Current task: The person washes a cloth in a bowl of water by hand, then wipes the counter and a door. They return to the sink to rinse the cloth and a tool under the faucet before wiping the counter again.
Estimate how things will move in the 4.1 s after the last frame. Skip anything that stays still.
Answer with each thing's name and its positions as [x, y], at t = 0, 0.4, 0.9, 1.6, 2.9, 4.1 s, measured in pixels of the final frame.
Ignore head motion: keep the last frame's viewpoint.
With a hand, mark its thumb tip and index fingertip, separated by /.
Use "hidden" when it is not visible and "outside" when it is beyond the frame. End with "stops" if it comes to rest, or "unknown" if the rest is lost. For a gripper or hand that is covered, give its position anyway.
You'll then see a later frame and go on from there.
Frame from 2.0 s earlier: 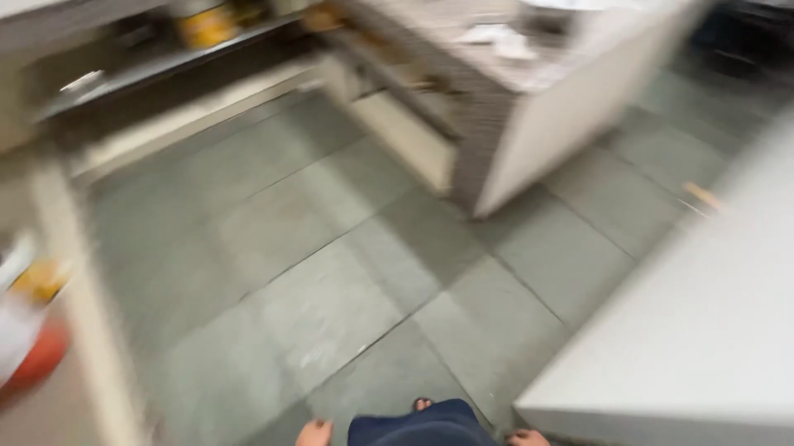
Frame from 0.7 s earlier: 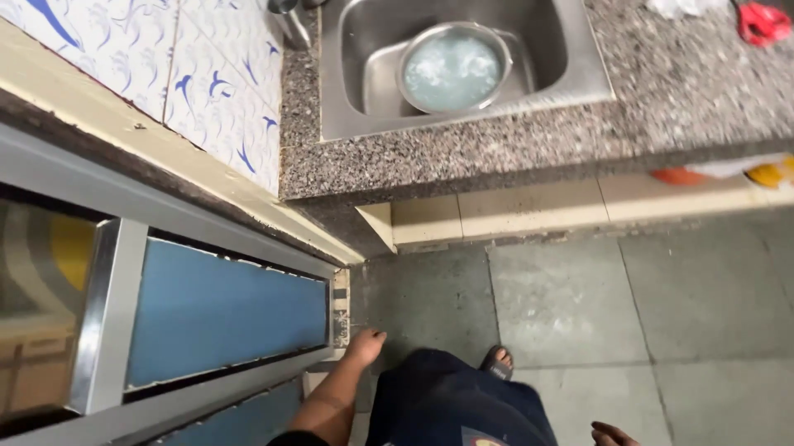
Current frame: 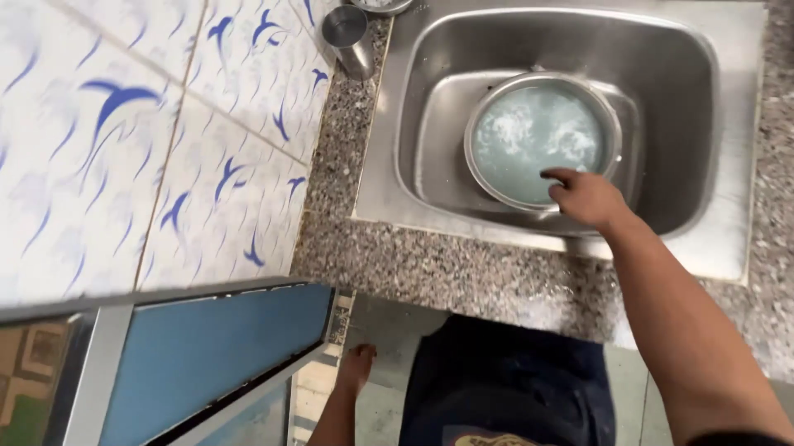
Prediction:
left hand: [370, 348]/[371, 351] [371, 387]/[376, 396] [391, 352]/[395, 360] [385, 361]/[387, 370] [523, 92]/[543, 93] [594, 112]/[596, 69]
right hand: [557, 191]/[547, 176] [535, 163]/[531, 158] [530, 173]/[538, 170] [530, 182]/[531, 176] [555, 92]/[537, 90] [629, 92]/[564, 95]

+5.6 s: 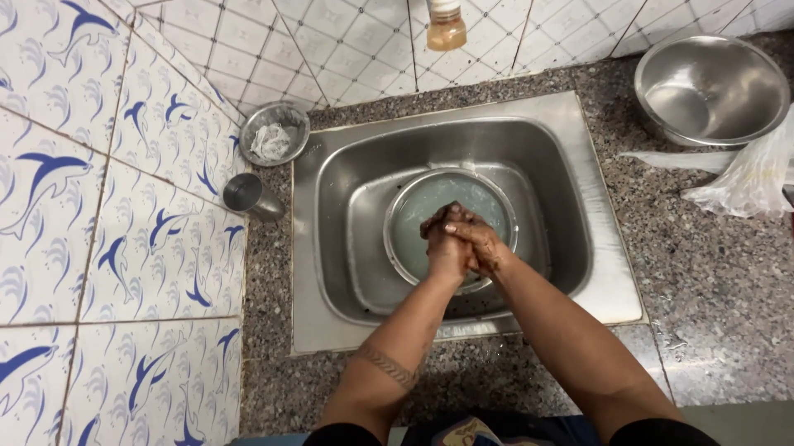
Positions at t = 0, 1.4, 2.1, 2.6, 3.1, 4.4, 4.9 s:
left hand: [458, 217]/[465, 229] [454, 275]/[458, 252] [504, 279]/[518, 251] [493, 281]/[506, 273] [483, 279]/[485, 264] [443, 263]/[440, 265] [411, 233]/[419, 233]
right hand: [444, 232]/[438, 225] [458, 294]/[422, 262] [454, 265]/[445, 263] [435, 288]/[438, 287] [442, 273]/[427, 252] [439, 236]/[440, 243] [453, 217]/[446, 219]

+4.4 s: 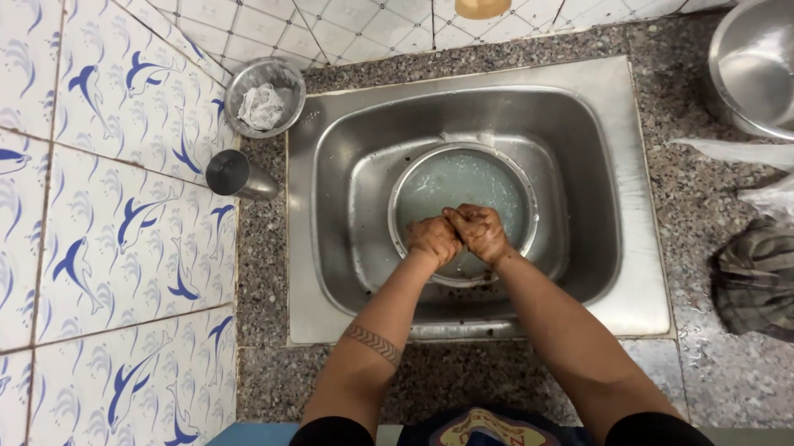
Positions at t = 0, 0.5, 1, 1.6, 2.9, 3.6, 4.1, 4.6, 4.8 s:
left hand: [452, 243]/[448, 244] [418, 207]/[427, 207] [435, 179]/[461, 172] [457, 205]/[458, 204] [412, 200]/[419, 205] [480, 248]/[488, 249] [507, 264]/[523, 247] [511, 305]/[516, 273] [500, 229]/[513, 230]
right hand: [449, 216]/[450, 223] [466, 192]/[458, 194] [434, 170]/[433, 181] [452, 205]/[449, 188] [431, 250]/[410, 240] [448, 279]/[428, 243] [488, 202]/[477, 193] [411, 239]/[401, 237] [448, 244]/[445, 241]

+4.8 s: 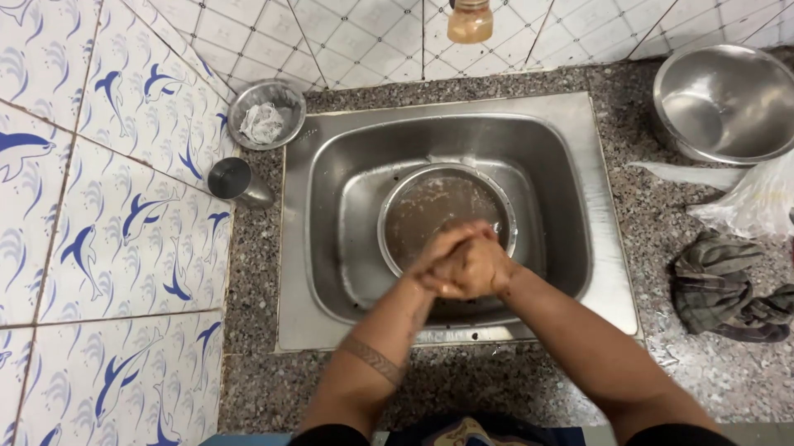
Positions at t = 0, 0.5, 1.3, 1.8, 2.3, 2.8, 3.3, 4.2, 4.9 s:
left hand: [486, 240]/[497, 242] [429, 234]/[433, 232] [461, 257]/[468, 250] [454, 266]/[458, 266] [482, 265]/[500, 252] [474, 244]/[477, 223] [447, 243]/[434, 253] [470, 266]/[482, 256] [497, 301]/[515, 274]
right hand: [439, 253]/[436, 251] [466, 223]/[457, 223] [420, 294]/[402, 264] [439, 270]/[424, 238] [472, 215]/[451, 218] [485, 208]/[446, 223] [430, 298]/[415, 265] [452, 242]/[452, 220] [456, 283]/[450, 268]

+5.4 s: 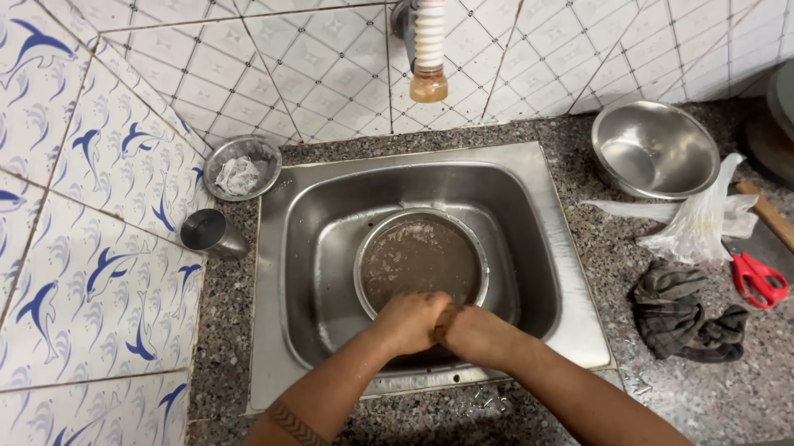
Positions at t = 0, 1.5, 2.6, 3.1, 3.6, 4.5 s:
dark checked cloth: [682, 312] [634, 352] [303, 389] [258, 423] [275, 319] [647, 384]
left hand: [442, 339]/[453, 310] [412, 320]/[403, 341] outside outside outside [316, 425]/[316, 402]
right hand: [451, 336]/[444, 338] [666, 384]/[664, 357] [350, 414]/[320, 382] outside [281, 287]/[277, 281] [636, 374]/[626, 352]

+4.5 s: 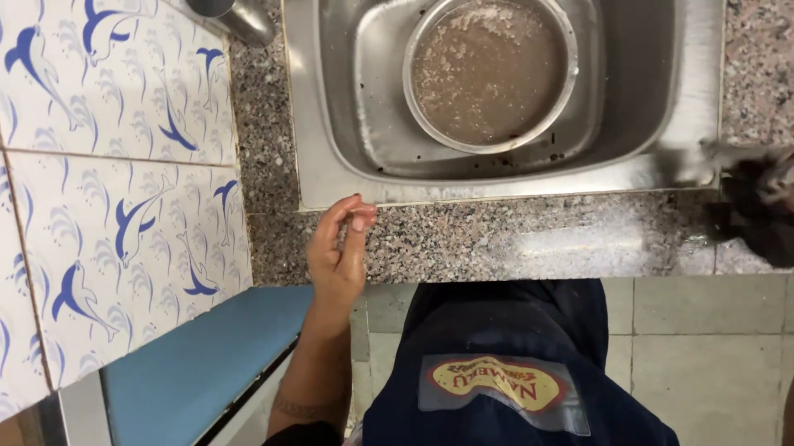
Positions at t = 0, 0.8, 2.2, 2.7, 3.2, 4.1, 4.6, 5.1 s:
dark checked cloth: [757, 204] outside outside outside [299, 51] [600, 12] outside outside
left hand: [362, 221]/[360, 200] [387, 189]/[389, 169] [342, 220]/[336, 210] [333, 250]/[317, 237] [326, 232]/[295, 220] outside outside outside
right hand: [732, 198]/[726, 175] outside outside outside [321, 88]/[298, 74] outside outside outside

